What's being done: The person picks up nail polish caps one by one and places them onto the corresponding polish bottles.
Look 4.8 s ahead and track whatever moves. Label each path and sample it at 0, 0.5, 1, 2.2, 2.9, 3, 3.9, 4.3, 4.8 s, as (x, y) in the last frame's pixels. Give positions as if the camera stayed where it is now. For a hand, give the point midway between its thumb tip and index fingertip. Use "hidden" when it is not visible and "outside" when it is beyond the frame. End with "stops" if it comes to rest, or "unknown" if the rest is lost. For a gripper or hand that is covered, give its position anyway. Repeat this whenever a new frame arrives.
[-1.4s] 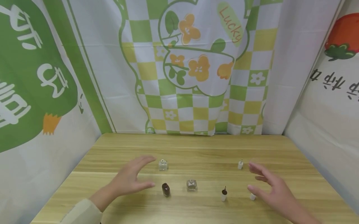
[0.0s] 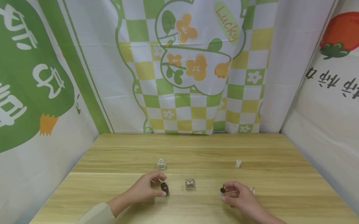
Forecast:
dark red nail polish bottle: (165, 189) (165, 189) (165, 189) (167, 187) (172, 184) (173, 185) (183, 185) (186, 183) (189, 182)
white cap with dark red brush: (222, 194) (222, 193) (221, 193) (222, 191) (219, 185) (219, 185) (219, 184) (220, 181) (223, 180)
left hand: (162, 184) (163, 187) (162, 188) (163, 187) (168, 184) (169, 185) (179, 186) (182, 183) (186, 183)
right hand: (217, 189) (215, 192) (214, 192) (215, 191) (212, 183) (212, 183) (212, 181) (212, 179) (213, 178)

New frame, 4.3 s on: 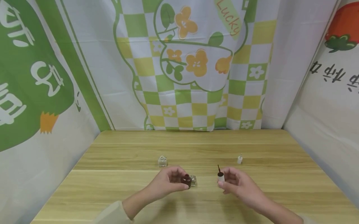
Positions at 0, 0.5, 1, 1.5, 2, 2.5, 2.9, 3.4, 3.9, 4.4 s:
dark red nail polish bottle: (186, 181) (190, 180) (191, 180) (192, 181) (192, 182) (194, 183) (195, 185) (196, 186) stops
white cap with dark red brush: (221, 179) (224, 178) (226, 173) (222, 173) (219, 176) (217, 178) (214, 179) (211, 179) (208, 179) (206, 179)
left hand: (183, 181) (186, 180) (188, 180) (188, 181) (190, 182) (191, 184) (192, 185) stops
right hand: (212, 176) (214, 176) (215, 172) (211, 173) (208, 176) (206, 178) (204, 179) (201, 179) (198, 179) (197, 180)

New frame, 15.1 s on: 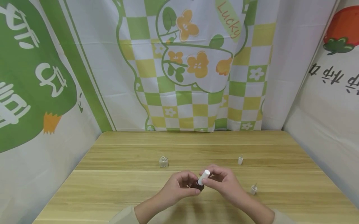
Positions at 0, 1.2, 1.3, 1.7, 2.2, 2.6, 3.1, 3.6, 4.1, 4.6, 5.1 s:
dark red nail polish bottle: (199, 185) (200, 180) (200, 179) (199, 173) (199, 165) (199, 160) (198, 152) (198, 148) (197, 148) (197, 150) (196, 152)
white cap with dark red brush: (204, 177) (204, 170) (204, 169) (203, 163) (203, 156) (202, 150) (200, 144) (199, 141) (198, 140) (197, 143) (198, 144)
left hand: (194, 185) (196, 179) (196, 179) (196, 173) (196, 165) (195, 159) (194, 152) (194, 148) (193, 147) (192, 149) (192, 151)
right hand: (196, 177) (196, 170) (196, 169) (196, 163) (196, 156) (195, 150) (193, 144) (193, 140) (192, 140) (191, 142) (191, 144)

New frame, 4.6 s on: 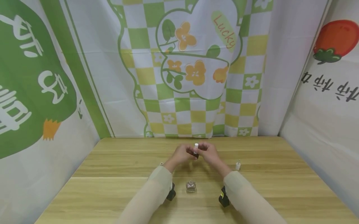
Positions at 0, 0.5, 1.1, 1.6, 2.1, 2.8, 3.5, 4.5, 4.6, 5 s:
left hand: (191, 155) (191, 156) (190, 158) (190, 158) (190, 157) (190, 157) (189, 149) (175, 142) (173, 142) (167, 143)
right hand: (190, 147) (190, 149) (189, 151) (189, 150) (189, 150) (189, 149) (194, 143) (206, 138) (209, 138) (225, 142)

